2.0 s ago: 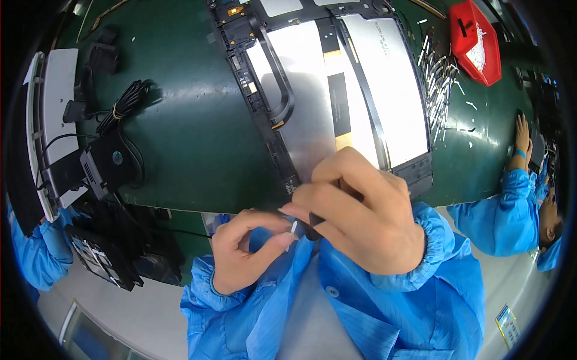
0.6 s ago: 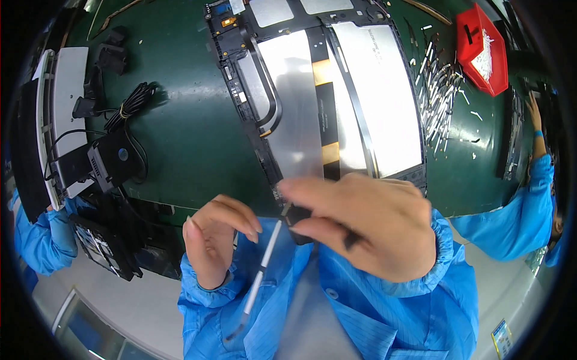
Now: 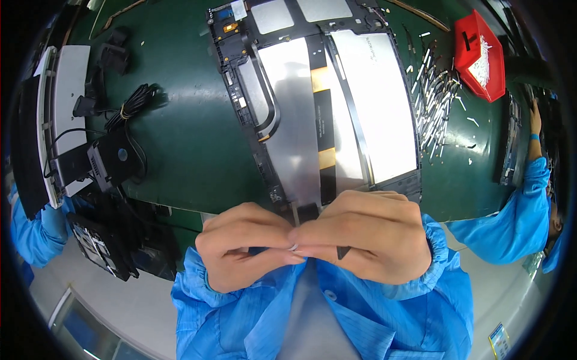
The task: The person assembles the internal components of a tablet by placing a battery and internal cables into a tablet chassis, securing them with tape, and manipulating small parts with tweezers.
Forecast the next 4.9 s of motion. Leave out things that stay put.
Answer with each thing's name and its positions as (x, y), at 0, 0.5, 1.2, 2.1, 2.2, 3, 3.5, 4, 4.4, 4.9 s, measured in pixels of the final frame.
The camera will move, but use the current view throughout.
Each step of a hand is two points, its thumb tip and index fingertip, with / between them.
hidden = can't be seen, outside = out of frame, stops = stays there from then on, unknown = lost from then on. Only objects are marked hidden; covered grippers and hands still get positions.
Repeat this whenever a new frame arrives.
thin black flex cable: (294, 249) (326, 268) (260, 171) (295, 161) (295, 161) (297, 155) (304, 141) (305, 126) (304, 136) (303, 134)
flat black plastic pry tool: (343, 252) (325, 233) (303, 207) (297, 205) (297, 204) (299, 204) (295, 205) (296, 206) hidden hidden
left hand: (300, 260)/(292, 235) (302, 238)/(306, 224) (284, 169)/(280, 152) (294, 154)/(294, 138) (294, 154)/(293, 139) (294, 151)/(292, 140) (295, 140)/(296, 128) (298, 127)/(298, 125) (294, 135)/(295, 128) (295, 133)/(295, 126)
right hand: (318, 250)/(303, 231) (522, 102)/(522, 95) (331, 221)/(319, 198) (328, 217)/(316, 195) (327, 217)/(315, 195) (329, 215)/(318, 195) (323, 217)/(313, 197) (322, 218)/(312, 198) (315, 215)/(313, 207) (317, 216)/(312, 204)

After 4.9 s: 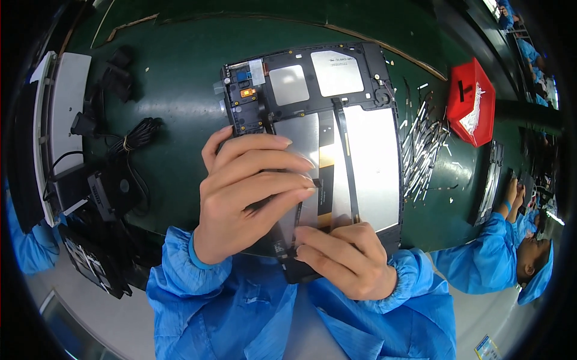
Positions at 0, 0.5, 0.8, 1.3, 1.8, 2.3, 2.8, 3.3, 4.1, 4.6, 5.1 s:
black tablet chassis with silver panel: (323, 162) (323, 162) (323, 162) (323, 162) (323, 162) (323, 162) (323, 162) (312, 162) outside outside hidden
thin black flex cable: (305, 189) (308, 189) (309, 181) (307, 174) (304, 173) (304, 167) (304, 170) (289, 180) hidden hidden hidden
flat black plastic pry tool: hidden hidden hidden hidden hidden hidden hidden hidden (440, 230) (415, 173) (442, 186)
left hand: (300, 190)/(300, 186) (301, 192)/(304, 187) (303, 190)/(302, 175) (292, 276)/(293, 193) (300, 181)/(293, 127) (301, 164)/(259, 75) (307, 168)/(271, 85) (264, 272)/(240, 206) outside (152, 39)/(192, 12) (318, 280)/(328, 260)
right hand: (312, 257)/(310, 248) (314, 260)/(308, 249) (311, 258)/(310, 250) (310, 262)/(308, 255) (311, 260)/(309, 253) (321, 261)/(327, 219) (299, 282)/(300, 240) (381, 218)/(407, 171) (428, 218)/(425, 206) (413, 167)/(420, 167) (434, 174)/(432, 175)

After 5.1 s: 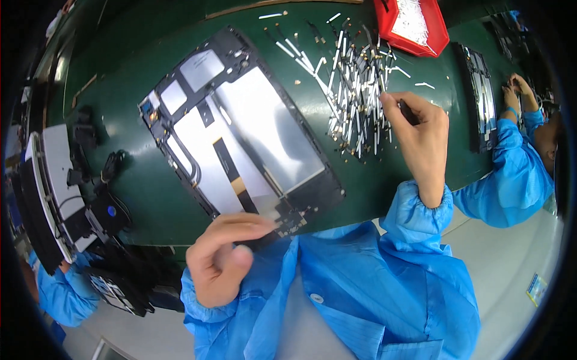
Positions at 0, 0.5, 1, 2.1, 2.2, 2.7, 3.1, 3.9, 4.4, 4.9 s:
thin black flex cable: (382, 97) (267, 181) (255, 164) (236, 162) (230, 164) (225, 165) (229, 164) (234, 246) (219, 272) (191, 248)
flat black plastic pry tool: (406, 112) (321, 248) (256, 228) (247, 219) (245, 218) (244, 220) (245, 220) (258, 256) hidden hidden
left hand: (243, 252)/(257, 230) (290, 257)/(287, 248) (236, 268)/(240, 243) (226, 232)/(223, 220) (229, 230)/(222, 220) (231, 229)/(222, 220) (234, 225)/(223, 219) (243, 249)/(235, 235) (246, 251)/(212, 245) (214, 234)/(186, 214)
right hand: (386, 101)/(389, 105) (275, 253)/(276, 239) (248, 229)/(249, 222) (255, 221)/(245, 211) (254, 222)/(243, 211) (253, 223)/(241, 212) (254, 222)/(242, 211) (233, 254)/(224, 242) (287, 261)/(255, 260) (431, 8)/(435, 6)

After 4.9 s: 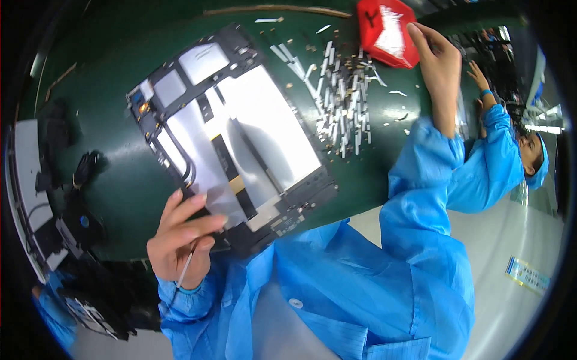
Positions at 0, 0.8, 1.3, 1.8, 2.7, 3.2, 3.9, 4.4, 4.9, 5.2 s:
black tablet chassis with silver panel: (230, 139) (230, 139) (230, 139) (230, 139) (230, 139) (230, 139) (230, 139) (221, 145) outside outside
thin black flex cable: (189, 256) (210, 197) (226, 171) (225, 172) (220, 154) (212, 152) (212, 162) hidden hidden hidden
flat black plastic pry tool: hidden (235, 223) (236, 225) (240, 226) hidden hidden hidden (348, 164) (346, 129) (360, 153)
left hand: (213, 239)/(183, 218) (215, 194)/(208, 188) (219, 171)/(218, 169) (218, 169)/(218, 167) (234, 250)/(209, 170) (210, 163)/(195, 121) (143, 161)/(123, 124) (233, 259)/(179, 213) outside outside
right hand: (411, 28)/(413, 25) (265, 226)/(246, 212) (266, 228)/(245, 214) (263, 226)/(246, 219) (262, 234)/(246, 223) (259, 245)/(240, 204) (268, 279)/(243, 210) (309, 181)/(309, 111) (322, 118)/(323, 95) (342, 135)/(344, 127)

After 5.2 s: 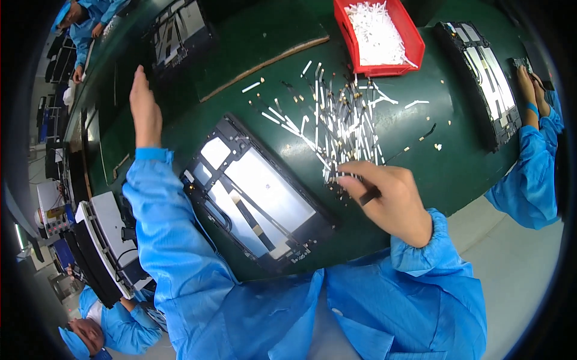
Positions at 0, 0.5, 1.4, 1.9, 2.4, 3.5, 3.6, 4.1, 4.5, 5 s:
thin black flex cable: hidden (360, 150) (298, 217) (264, 197) (258, 197) (237, 205) (235, 208) (265, 263) (261, 261) (264, 270)
flat black plastic pry tool: (369, 196) (373, 153) (303, 277) (272, 246) (270, 245) (266, 249) (265, 250) (274, 253) (278, 260) (274, 257)
left hand: (134, 78)/(146, 67) (240, 268)/(246, 244) (291, 281)/(287, 275) (281, 291)/(260, 256) (264, 287)/(268, 275) (261, 253)/(246, 239) (260, 253)/(247, 239) (269, 275)/(261, 260) (266, 271)/(260, 258) (261, 257)/(253, 256)
right hand: (346, 181)/(350, 171) (361, 155)/(369, 150) (289, 278)/(285, 273) (272, 246)/(270, 242) (272, 247)/(270, 241) (271, 252)/(265, 244) (271, 252)/(262, 244) (270, 253)/(265, 245) (277, 262)/(252, 257) (355, 67)/(356, 49)

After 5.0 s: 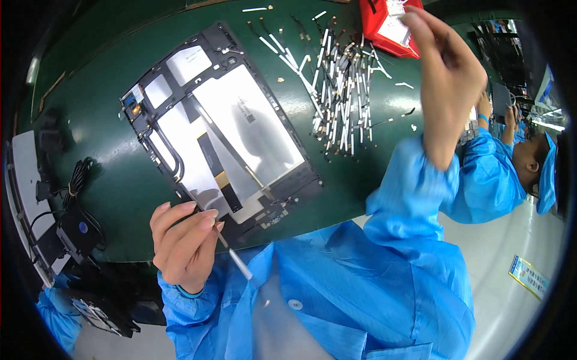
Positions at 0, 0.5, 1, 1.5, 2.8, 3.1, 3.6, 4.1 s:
thin black flex cable: (224, 241) (203, 213) (191, 193) (205, 156) (212, 149) (214, 144) (204, 144) (201, 146)
flat black plastic pry tool: (240, 222) (231, 220) (222, 218) (223, 217) hidden hidden hidden hidden
left hand: (216, 223)/(211, 220) (207, 211)/(200, 206) (198, 190)/(192, 178) (198, 157)/(194, 150) (207, 150)/(196, 147) (202, 163)/(187, 143) (207, 163)/(196, 124) (212, 154)/(147, 83)
right hand: (406, 27)/(407, 16) (271, 214)/(249, 199) (252, 219)/(234, 207) (251, 220)/(233, 205) (251, 216)/(235, 203) (250, 217)/(235, 204) (248, 221)/(233, 211) (244, 252)/(226, 201)

